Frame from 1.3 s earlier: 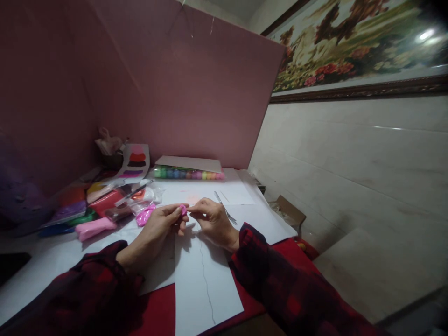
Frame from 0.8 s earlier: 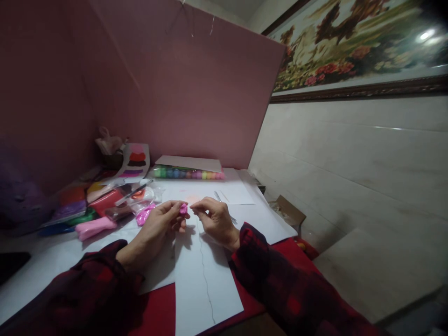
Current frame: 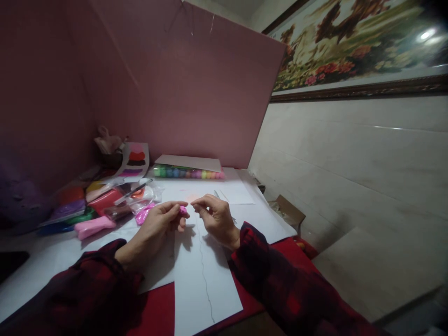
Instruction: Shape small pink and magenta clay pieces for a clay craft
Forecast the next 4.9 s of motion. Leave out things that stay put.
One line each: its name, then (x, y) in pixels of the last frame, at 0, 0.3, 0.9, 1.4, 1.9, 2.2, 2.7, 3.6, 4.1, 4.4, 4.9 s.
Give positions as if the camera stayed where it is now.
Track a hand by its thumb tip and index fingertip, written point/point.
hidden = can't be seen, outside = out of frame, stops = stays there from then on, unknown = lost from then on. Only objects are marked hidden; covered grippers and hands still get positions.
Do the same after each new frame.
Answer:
small magenta clay piece: (183, 210) (183, 209) (182, 206) (185, 207) (184, 209) (186, 208) (190, 213) hidden hidden (173, 214) (183, 207)
left hand: (186, 205)/(188, 205) (190, 209)/(189, 206) (191, 209)/(189, 205) (190, 204)/(189, 210) (188, 205)/(189, 206) (188, 206)/(189, 207) (194, 213)/(191, 220) (190, 219)/(190, 225) (184, 219)/(185, 226) (179, 211)/(179, 217) (189, 206)/(189, 204)
right hand: (195, 206)/(190, 209) (194, 207)/(190, 212) (192, 207)/(194, 208) (197, 197)/(194, 207) (195, 200)/(192, 207) (190, 206)/(193, 211) (191, 209)/(194, 213) (193, 219)/(193, 221) (190, 217)/(190, 222) (186, 213)/(182, 213) (197, 203)/(193, 204)

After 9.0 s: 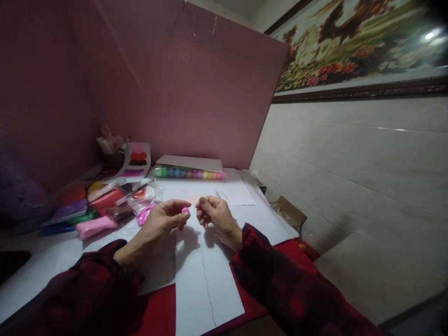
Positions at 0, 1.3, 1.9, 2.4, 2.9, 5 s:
small magenta clay piece: (186, 211) (174, 202) (144, 197) (145, 208) hidden hidden
left hand: (195, 211)/(191, 206) (181, 200)/(179, 197) (146, 199)/(146, 200) (144, 210)/(148, 206) (146, 216)/(147, 220) unknown
right hand: (198, 197)/(198, 207) (195, 205)/(195, 214) (196, 207)/(196, 215) (195, 207)/(195, 215) (194, 209)/(193, 215) (192, 178)/(195, 190)

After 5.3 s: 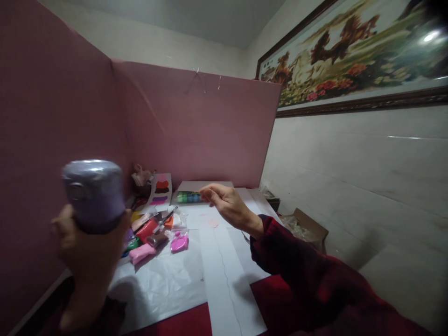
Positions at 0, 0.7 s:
purple thermos bottle: (100, 233) (190, 283)
purple thermos lid: (92, 182) (186, 239)
left hand: (132, 214)/(73, 204) (199, 281)/(189, 251)
right hand: (203, 190)/(198, 197) (181, 259)/(163, 245)

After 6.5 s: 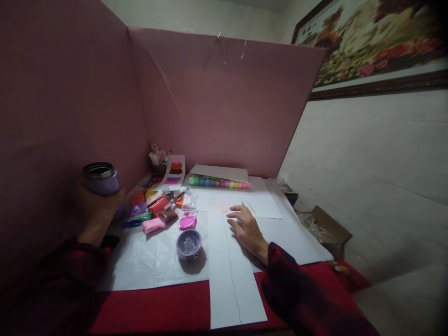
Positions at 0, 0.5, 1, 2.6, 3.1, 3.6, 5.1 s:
purple thermos bottle: hidden (109, 193) (139, 201) stops
purple thermos lid: (189, 245) (189, 245) (189, 245) (98, 164) (107, 164) stops
right hand: (230, 219)/(226, 219) (230, 220)/(226, 220) (230, 220)/(226, 220) (230, 219)/(226, 220) (230, 219)/(226, 220) (232, 202)/(230, 207) (222, 220)/(223, 217)

